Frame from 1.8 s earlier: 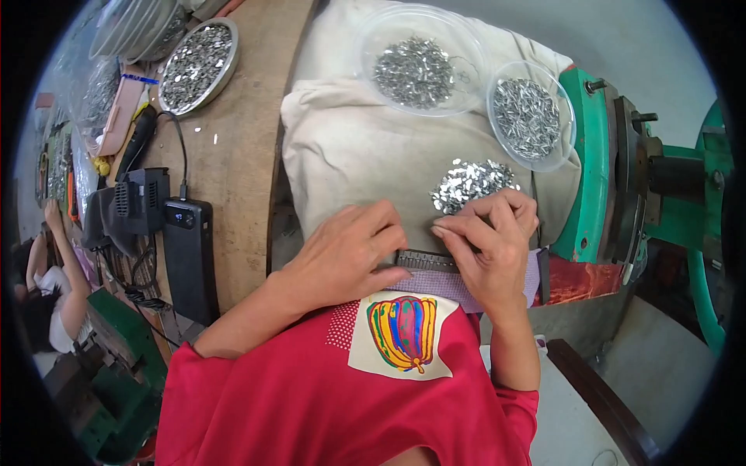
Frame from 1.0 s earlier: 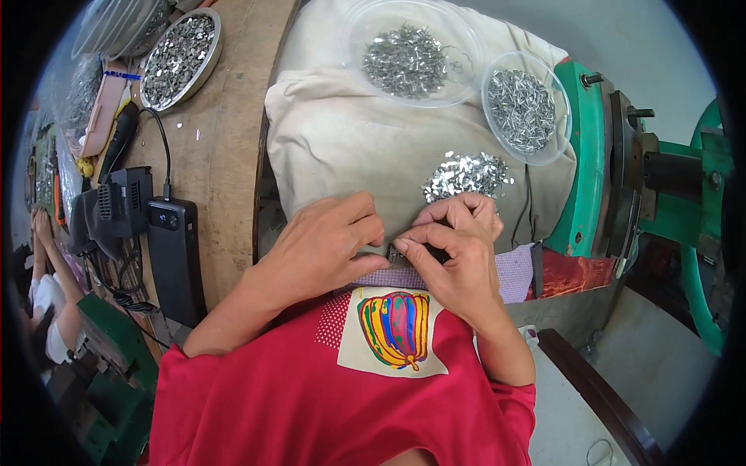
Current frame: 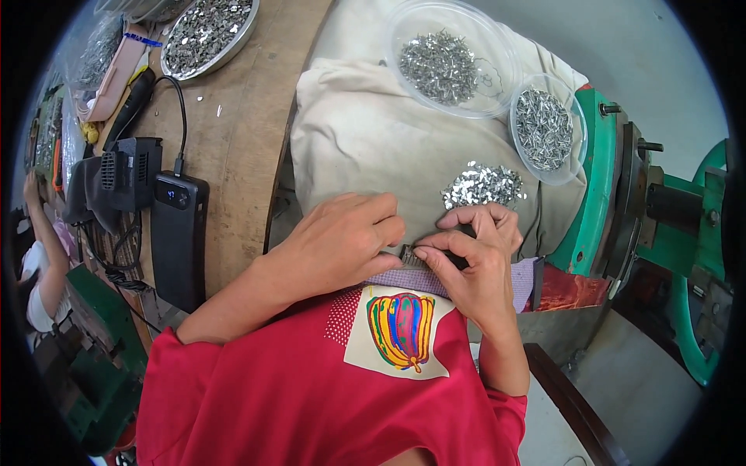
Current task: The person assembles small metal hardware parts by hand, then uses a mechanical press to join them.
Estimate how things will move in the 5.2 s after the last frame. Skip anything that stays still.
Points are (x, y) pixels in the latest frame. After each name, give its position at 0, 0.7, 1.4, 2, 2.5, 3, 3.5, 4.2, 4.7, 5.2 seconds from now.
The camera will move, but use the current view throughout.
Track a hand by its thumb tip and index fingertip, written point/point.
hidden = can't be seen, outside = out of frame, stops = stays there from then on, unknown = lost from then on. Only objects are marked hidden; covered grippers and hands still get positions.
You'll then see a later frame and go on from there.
left hand: (393, 267)/(384, 244) (390, 266)/(380, 242) (390, 267)/(381, 242) (389, 267)/(380, 242) (387, 264)/(379, 242) (386, 265)/(379, 242) (387, 266)/(379, 242) (385, 264)/(379, 243) (386, 265)/(380, 244) (369, 188)/(354, 104)
right hand: (420, 257)/(428, 245) (429, 261)/(438, 247) (434, 262)/(443, 251) (442, 263)/(448, 253) (451, 264)/(456, 254) (454, 262)/(460, 255) (460, 264)/(462, 255) (441, 260)/(448, 248) (442, 262)/(445, 252) (451, 262)/(455, 254)

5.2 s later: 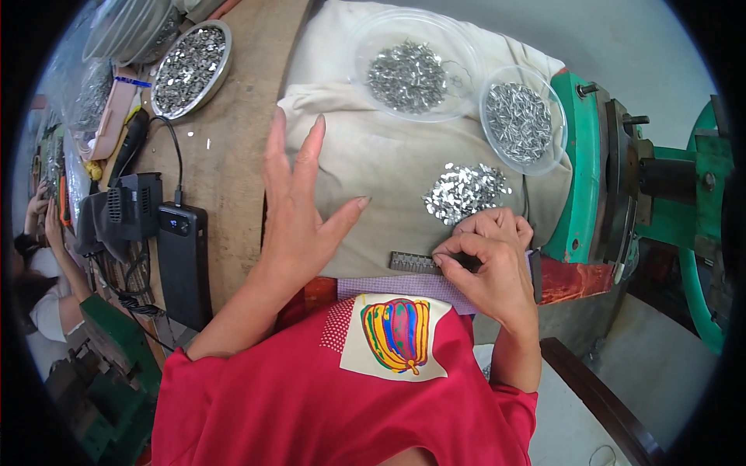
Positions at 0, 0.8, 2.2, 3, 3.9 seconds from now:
left hand: (354, 201)/(327, 125) (343, 180)/(299, 138) (425, 165)/(434, 124) (523, 113)/(520, 87) (531, 93)/(526, 85)
right hand: (443, 264)/(445, 256) (450, 254)/(450, 247) (491, 121)/(488, 111) (531, 102)/(520, 101) (537, 99)/(521, 94)

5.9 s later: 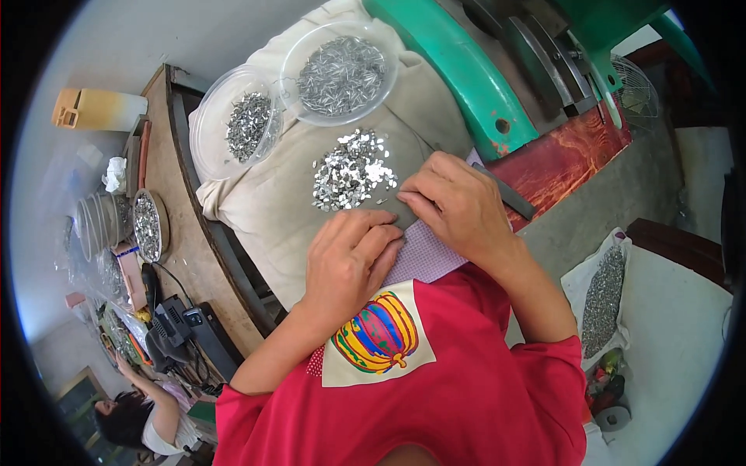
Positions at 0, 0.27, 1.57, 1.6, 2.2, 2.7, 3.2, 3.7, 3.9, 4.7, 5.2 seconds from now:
left hand: (392, 245)/(391, 233) (391, 247)/(389, 237) (342, 280)/(309, 254) stops

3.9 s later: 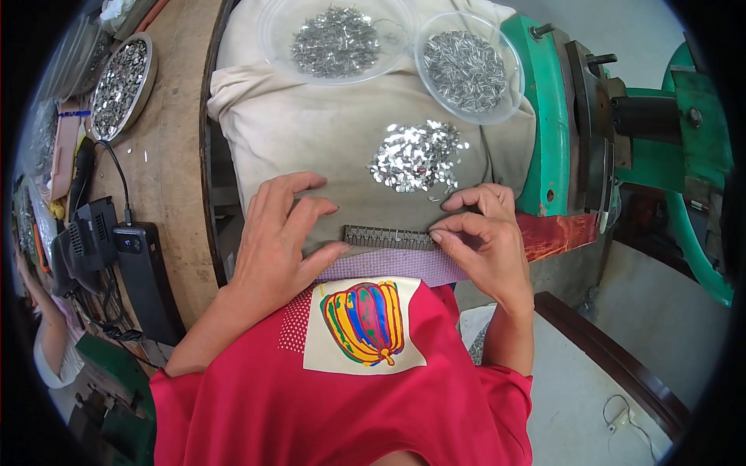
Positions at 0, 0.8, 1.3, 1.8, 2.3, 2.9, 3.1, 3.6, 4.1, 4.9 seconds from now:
left hand: (335, 250)/(325, 211) (331, 256)/(324, 213) (328, 256)/(321, 211) (332, 261)/(323, 217) (327, 253)/(324, 213) (341, 250)/(344, 224) (360, 249)/(366, 230) (373, 247)/(382, 232) (378, 252)/(381, 232) (320, 257)/(314, 226)
right hand: (440, 241)/(441, 226) (454, 225)/(461, 216) (484, 59)/(486, 53) (418, 250)/(420, 231) (413, 240)/(415, 229) (426, 233)/(429, 225) (433, 234)/(437, 227) (431, 239)/(436, 229) (444, 250)/(447, 237) (427, 257)/(438, 232)

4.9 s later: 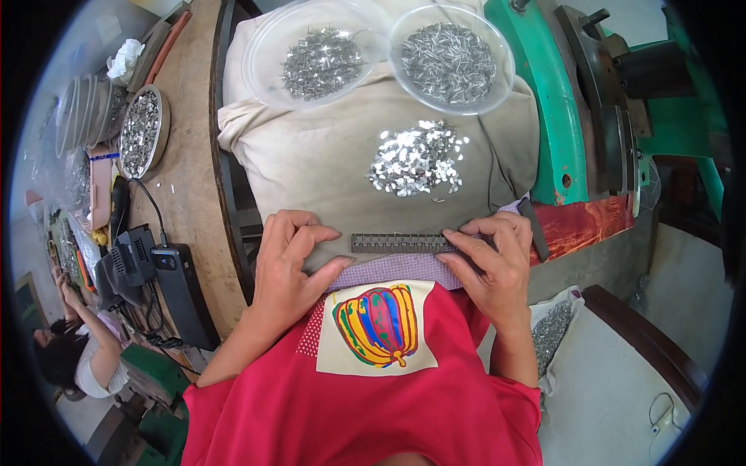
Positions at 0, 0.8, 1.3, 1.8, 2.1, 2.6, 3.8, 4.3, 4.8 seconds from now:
slotted metal jig: (397, 243) (373, 248) (389, 252) (385, 253) (383, 252) (395, 252) (401, 250) (399, 248) (403, 243)
left hand: (340, 265)/(329, 237) (332, 259)/(323, 231) (349, 264)/(335, 246) (353, 267)/(340, 252) (353, 266)/(340, 250) (354, 267)/(343, 253) (355, 266)/(349, 244) stops
right hand: (446, 259)/(453, 233) (445, 245)/(446, 231) (447, 234)/(450, 224) (411, 253)/(416, 242) (407, 251)/(411, 242) (437, 276)/(444, 245) (441, 262)/(448, 239) (490, 257)/(506, 236) (540, 246)/(550, 228)

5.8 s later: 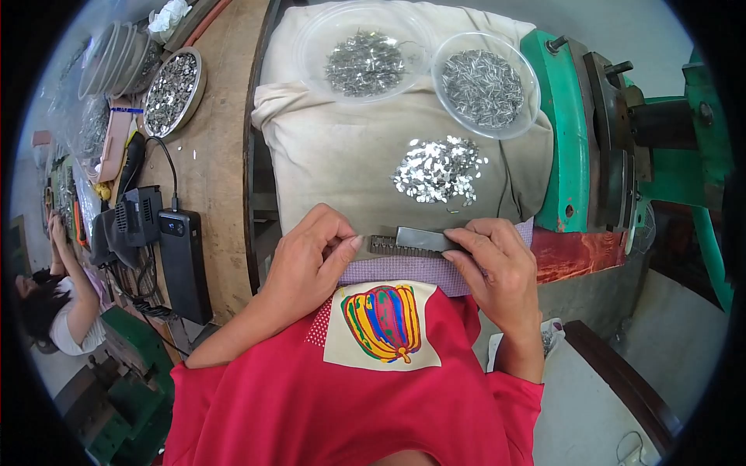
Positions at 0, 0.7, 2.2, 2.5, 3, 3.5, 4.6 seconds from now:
flat steel bar: (429, 240) (466, 217) (473, 221) stops
left hand: (353, 242)/(344, 242) (352, 239)/(343, 238) (362, 257)/(356, 244) (362, 257)/(355, 241) (365, 261)/(365, 239) (368, 262)/(365, 249) (369, 261)/(368, 246)
right hand: (452, 255)/(455, 233) (481, 236)/(488, 217) (463, 259)/(467, 248) (463, 258)/(467, 248) (483, 246)/(487, 236) unknown

